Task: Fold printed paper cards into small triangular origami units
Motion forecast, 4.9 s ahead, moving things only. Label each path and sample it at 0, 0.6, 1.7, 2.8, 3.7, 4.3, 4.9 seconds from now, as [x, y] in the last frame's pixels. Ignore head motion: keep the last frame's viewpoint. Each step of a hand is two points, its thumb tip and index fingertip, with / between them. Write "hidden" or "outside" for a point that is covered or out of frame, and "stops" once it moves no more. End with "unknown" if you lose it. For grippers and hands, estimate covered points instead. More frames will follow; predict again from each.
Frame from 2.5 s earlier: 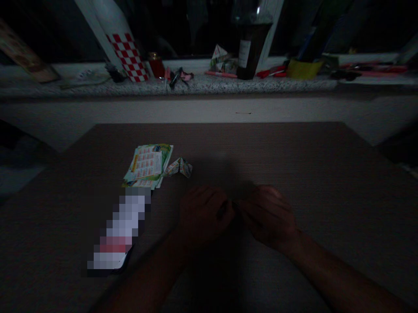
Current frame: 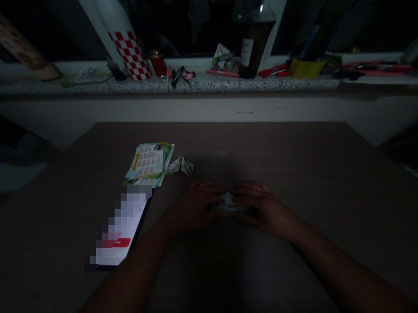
left hand: [225, 213]/[231, 202] [222, 203]/[222, 203] [224, 202]/[222, 202] [235, 203]/[221, 201] [228, 206]/[222, 204] [206, 208]/[202, 210] [223, 204]/[220, 199]
right hand: [238, 217]/[230, 203] [237, 204]/[233, 202] [231, 204]/[233, 199] [246, 202]/[243, 195] [237, 205]/[235, 204] [236, 205]/[234, 204] [230, 206]/[232, 203]

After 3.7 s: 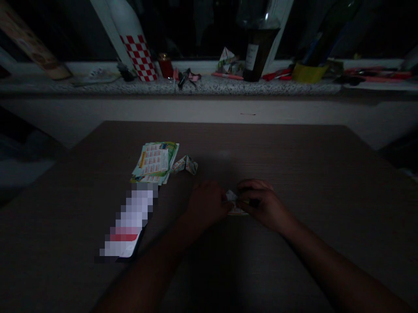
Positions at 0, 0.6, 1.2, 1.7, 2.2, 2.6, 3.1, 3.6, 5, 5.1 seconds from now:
printed paper card folded into a triangle: [233, 202] [229, 204] [230, 200] [233, 204] [236, 201] [234, 202] [234, 204] [236, 207] [252, 200] [253, 200]
left hand: [231, 204]/[224, 202] [209, 205]/[206, 207] [225, 202]/[223, 197] [225, 203]/[224, 202] [242, 206]/[235, 196] [241, 203]/[238, 200] [241, 204]/[240, 204] [243, 209]/[241, 205] [236, 197]/[235, 185] [234, 195]/[231, 187]
right hand: [239, 204]/[237, 203] [238, 203]/[237, 202] [232, 204]/[235, 201] [250, 206]/[244, 197] [242, 207]/[241, 205] [252, 201]/[248, 196] [252, 204]/[249, 205] [251, 207]/[258, 220] [249, 202]/[246, 203] [250, 201]/[247, 202]

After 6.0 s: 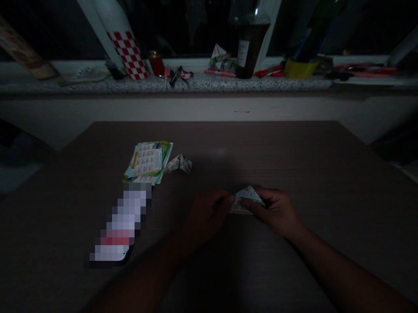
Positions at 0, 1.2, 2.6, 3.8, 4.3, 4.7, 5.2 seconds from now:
printed paper card folded into a triangle: [247, 200] [246, 205] [248, 204] [238, 205] [236, 205] [234, 202] [235, 198]
left hand: [233, 198]/[234, 207] [234, 201]/[224, 220] [229, 195]/[224, 204] [209, 197]/[221, 191] [228, 214]/[228, 204] [228, 214]/[229, 211] [232, 207]/[233, 205]
right hand: [242, 203]/[242, 206] [242, 207]/[239, 207] [258, 187]/[245, 192] [246, 193]/[239, 186] [247, 219]/[241, 208] [248, 216]/[236, 212] [245, 209]/[233, 204]

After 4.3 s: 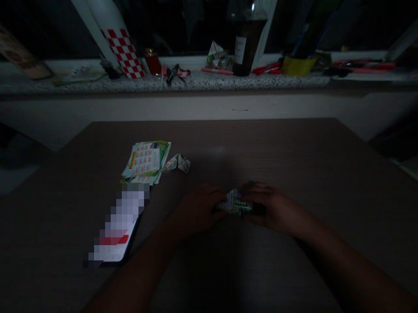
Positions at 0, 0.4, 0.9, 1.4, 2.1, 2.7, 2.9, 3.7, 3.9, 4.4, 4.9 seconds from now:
left hand: [227, 212]/[227, 203] [227, 213]/[228, 210] [231, 206]/[232, 204] [230, 199]/[233, 200] [231, 199]/[233, 199] [232, 199]/[232, 201] [232, 198]/[233, 199] [232, 202]/[226, 194] [226, 202]/[219, 195] [216, 204]/[213, 202] [219, 203]/[219, 202]
right hand: [246, 217]/[240, 207] [247, 215]/[235, 211] [244, 207]/[231, 203] [241, 200]/[231, 199] [236, 202]/[232, 198] [249, 202]/[238, 199] [251, 202]/[240, 199] [252, 202]/[240, 199] [252, 203]/[239, 198] [253, 202]/[238, 196] [238, 203]/[232, 189]

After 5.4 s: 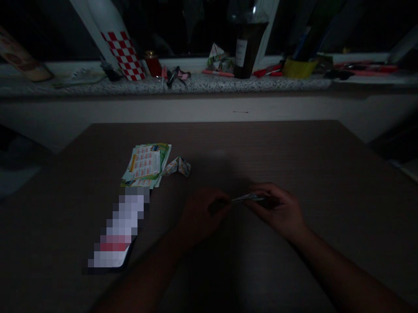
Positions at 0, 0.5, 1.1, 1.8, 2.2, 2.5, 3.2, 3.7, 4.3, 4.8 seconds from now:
printed paper card folded into a triangle: [246, 197] [248, 195] [250, 193] [248, 195] [246, 195] [245, 195] [244, 196] [239, 196] [226, 192] [225, 191]
left hand: [227, 205]/[228, 201] [234, 204]/[227, 194] [229, 198]/[231, 194] [235, 202]/[234, 210] [236, 203]/[231, 219] [234, 203]/[226, 221] [232, 203]/[227, 222] [233, 200]/[230, 213] [235, 198]/[235, 204] [231, 195]/[233, 199]
right hand: [247, 201]/[249, 191] [242, 205]/[247, 191] [244, 199]/[249, 189] [243, 204]/[248, 191] [243, 206]/[247, 193] [242, 207]/[246, 194] [241, 205]/[243, 193] [237, 204]/[238, 194] [236, 198]/[235, 182] [240, 196]/[235, 192]

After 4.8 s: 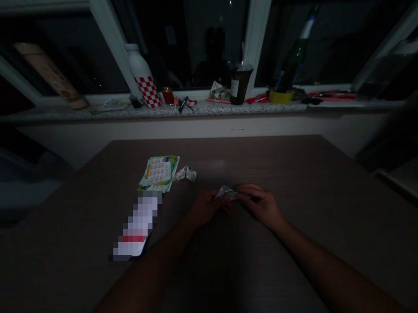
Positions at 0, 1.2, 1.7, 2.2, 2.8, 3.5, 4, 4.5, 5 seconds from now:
printed paper card folded into a triangle: [225, 193] [227, 196] [231, 202] [240, 211] [244, 219] [234, 203] [241, 187] [239, 190] [237, 203]
left hand: [231, 195]/[232, 201] [230, 199]/[231, 206] [233, 207]/[235, 202] [237, 215]/[239, 215] [241, 219]/[241, 221] [231, 206]/[230, 197] [225, 197]/[223, 190] [225, 199]/[225, 199] [232, 208]/[231, 209]
right hand: [238, 196]/[234, 193] [250, 190]/[254, 217] [244, 207]/[246, 208] [242, 215]/[242, 214] [246, 217]/[248, 219] [253, 206]/[254, 209] [260, 194]/[262, 198] [252, 197]/[253, 186] [244, 210]/[240, 207]

